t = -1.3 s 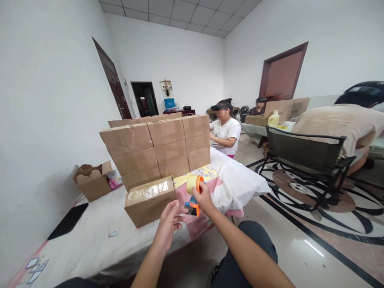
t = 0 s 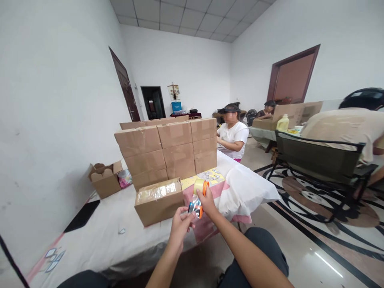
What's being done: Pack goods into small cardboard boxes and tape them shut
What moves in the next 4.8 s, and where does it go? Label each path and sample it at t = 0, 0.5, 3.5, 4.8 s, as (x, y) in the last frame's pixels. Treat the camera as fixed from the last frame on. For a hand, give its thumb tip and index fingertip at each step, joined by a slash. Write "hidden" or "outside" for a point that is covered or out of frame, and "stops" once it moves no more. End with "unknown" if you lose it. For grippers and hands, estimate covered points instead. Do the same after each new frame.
left hand: (196, 210)/(188, 210) (201, 214)/(197, 219) (196, 213)/(198, 222) (201, 217)/(197, 223)
right hand: (198, 188)/(198, 188) (198, 190)/(197, 191) (211, 182)/(206, 186) (212, 183)/(206, 186)

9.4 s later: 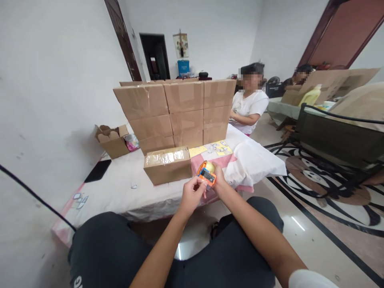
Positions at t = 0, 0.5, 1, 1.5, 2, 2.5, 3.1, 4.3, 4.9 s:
orange tape dispenser: (207, 173) (211, 166) (214, 160) stops
strip of clear tape: hidden (202, 184) (192, 178) (190, 170) (172, 156) (173, 156) (173, 155) hidden hidden
left hand: (208, 182)/(204, 189) (205, 183)/(203, 189) (192, 178)/(194, 176) (186, 173)/(183, 171) (176, 174)/(172, 158) (176, 173)/(173, 157) (174, 172)/(171, 160) (177, 167)/(178, 159) (179, 170)/(178, 163)

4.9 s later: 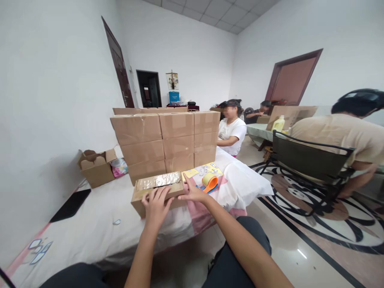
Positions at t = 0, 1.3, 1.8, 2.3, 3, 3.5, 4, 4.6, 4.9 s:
small taped cardboard box: (159, 193) (224, 154) stops
small open cardboard box: (97, 168) (97, 168) (97, 168) (93, 165) (81, 194) (145, 202) (159, 202) (160, 202) (155, 206)
pink wet wipes pack: (119, 167) (119, 167) (119, 167) (117, 165) (118, 192) (145, 187) (180, 181) (159, 183) (146, 191)
left hand: (171, 197)/(170, 189) (177, 211)/(177, 209) (91, 178)/(84, 181) (86, 166)/(87, 169) (51, 194)/(57, 194) (121, 187)/(126, 190) (129, 187)/(142, 186) (132, 193)/(130, 194) (125, 189)/(131, 194)
right hand: (178, 198)/(181, 175) (221, 160)/(234, 154) (127, 183)/(124, 176) (122, 169)/(125, 169) (130, 178)/(133, 185) unknown

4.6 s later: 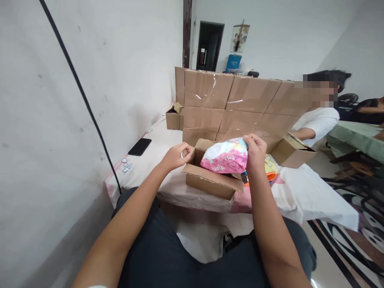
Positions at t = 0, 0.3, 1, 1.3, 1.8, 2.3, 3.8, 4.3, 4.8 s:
small open cardboard box: (213, 173) (209, 175) (209, 174) (213, 173) (214, 177) (214, 181) (210, 182) (209, 184) (209, 190)
pink wet wipes pack: (226, 157) (209, 159) (214, 174) (214, 174) (214, 181) (221, 184) (218, 176) (214, 183) (216, 189)
left hand: (191, 154)/(189, 154) (188, 148)/(190, 155) (191, 155)/(190, 154) (194, 155)/(197, 153) (214, 178)/(220, 176) (219, 193)/(225, 185) (211, 179)/(223, 167) (210, 190)/(217, 180) (209, 193)/(212, 189)
right hand: (244, 137)/(249, 147) (222, 142)/(226, 150) (231, 167)/(229, 168) (244, 167)/(244, 165) (228, 197)/(224, 172) (227, 206)/(224, 178) (220, 196)/(226, 178) (223, 200)/(225, 177) (224, 210)/(229, 197)

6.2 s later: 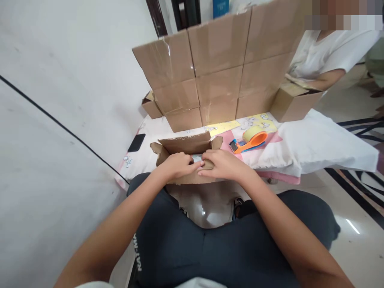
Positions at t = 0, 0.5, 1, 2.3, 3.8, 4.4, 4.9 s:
pink wet wipes pack: (196, 160) (194, 163) (195, 163) hidden (195, 157) (189, 158) (185, 162)
left hand: (202, 162)/(190, 169) (189, 165)/(190, 162) (189, 168)/(188, 165) unknown
right hand: (200, 173)/(206, 166) (202, 177)/(205, 166) (201, 172)/(203, 160) (199, 175)/(200, 155) (201, 169)/(201, 154) (196, 167)/(198, 151) (196, 170)/(198, 153)

